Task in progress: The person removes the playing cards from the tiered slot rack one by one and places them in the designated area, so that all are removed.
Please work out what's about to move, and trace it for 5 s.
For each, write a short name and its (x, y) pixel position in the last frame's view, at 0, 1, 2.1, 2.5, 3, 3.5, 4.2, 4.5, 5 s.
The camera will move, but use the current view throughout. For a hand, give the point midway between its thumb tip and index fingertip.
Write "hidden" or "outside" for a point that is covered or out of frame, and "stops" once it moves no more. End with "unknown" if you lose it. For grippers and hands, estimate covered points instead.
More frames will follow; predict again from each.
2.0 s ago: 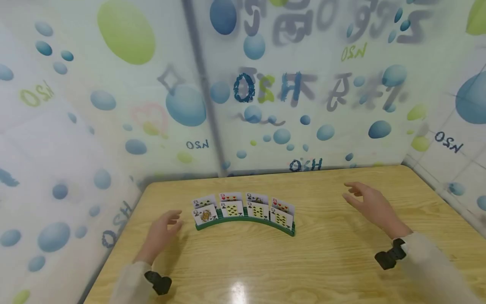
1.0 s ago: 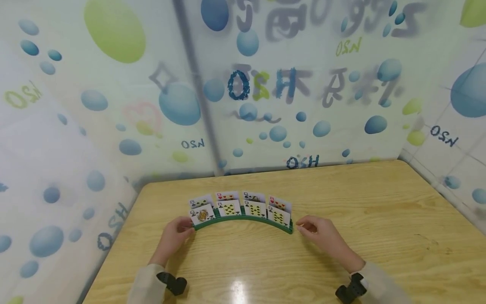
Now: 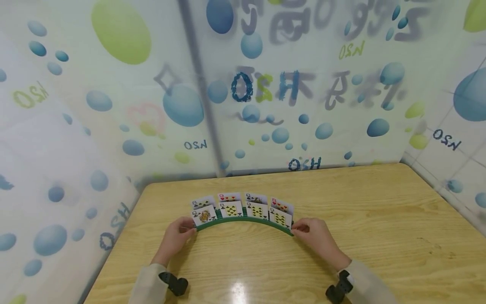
ten of spades playing card: (280, 219) (284, 218) (323, 210) (323, 200) (318, 191) (315, 188) (317, 193) stops
right hand: (288, 230) (292, 226) (332, 216) (332, 204) (324, 192) (321, 188) (324, 194) (325, 194) (326, 190)

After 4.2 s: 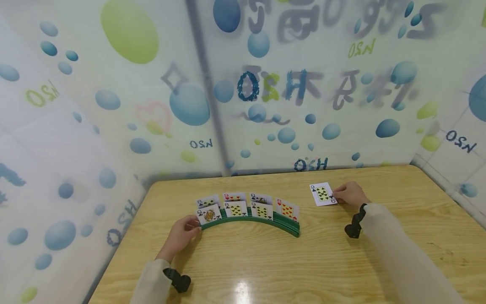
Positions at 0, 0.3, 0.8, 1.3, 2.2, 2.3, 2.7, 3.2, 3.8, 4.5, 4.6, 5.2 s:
ten of hearts playing card: (288, 210) (288, 210) (288, 210) (288, 210) (288, 210) (288, 210) (288, 210) (287, 210) (288, 207) (290, 204) (291, 204) (304, 199)
right hand: (330, 196) (331, 196) (332, 191) (318, 199) (297, 221) (295, 222) (293, 223) (293, 223) (293, 220) (296, 217) (298, 215) (314, 208)

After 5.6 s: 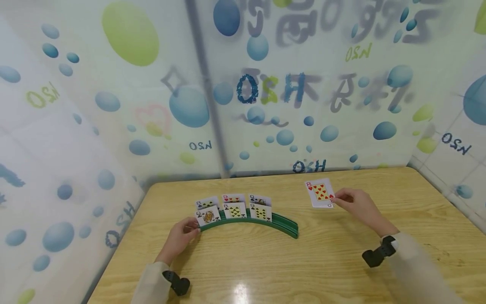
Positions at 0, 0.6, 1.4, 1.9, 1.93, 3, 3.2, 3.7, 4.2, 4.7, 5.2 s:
ten of hearts playing card: (320, 193) (341, 184) (344, 191) stops
right hand: (329, 200) (348, 193) (354, 198) (353, 201) (352, 201) (354, 200) (351, 198) (327, 194) (297, 203) (276, 212) (269, 216)

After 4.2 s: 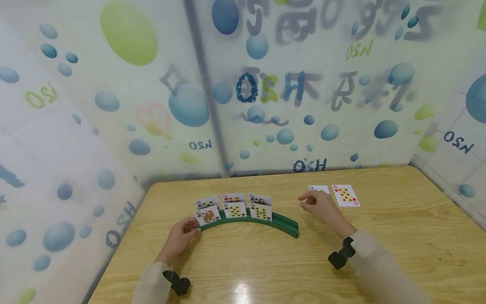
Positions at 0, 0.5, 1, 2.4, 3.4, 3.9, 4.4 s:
ten of clubs playing card: (260, 212) (260, 212) (260, 212) (262, 211) (280, 204) (305, 194) (331, 185)
right hand: (297, 202) (276, 212) (269, 216) (268, 216) (288, 208) (312, 198) (338, 191)

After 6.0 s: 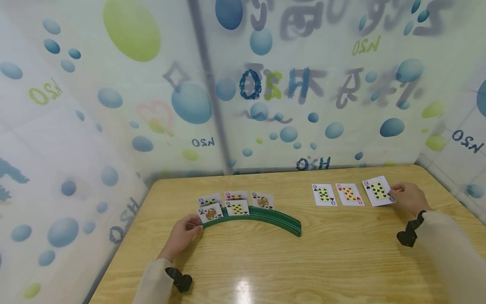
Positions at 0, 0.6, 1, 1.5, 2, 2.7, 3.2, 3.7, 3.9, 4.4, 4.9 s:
right hand: (389, 191) (385, 195) (385, 196) (385, 196) (386, 196) (363, 184) (329, 182) (298, 194) (286, 201) (272, 210) (269, 213)

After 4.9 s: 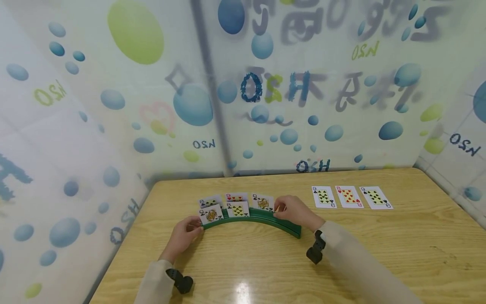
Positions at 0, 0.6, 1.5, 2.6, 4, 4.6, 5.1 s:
black queen playing card: (263, 203) (263, 203) (262, 200) (282, 189) (369, 175) (395, 185) (403, 193)
right hand: (270, 214) (270, 214) (270, 209) (291, 198) (379, 181) (409, 187) (419, 197)

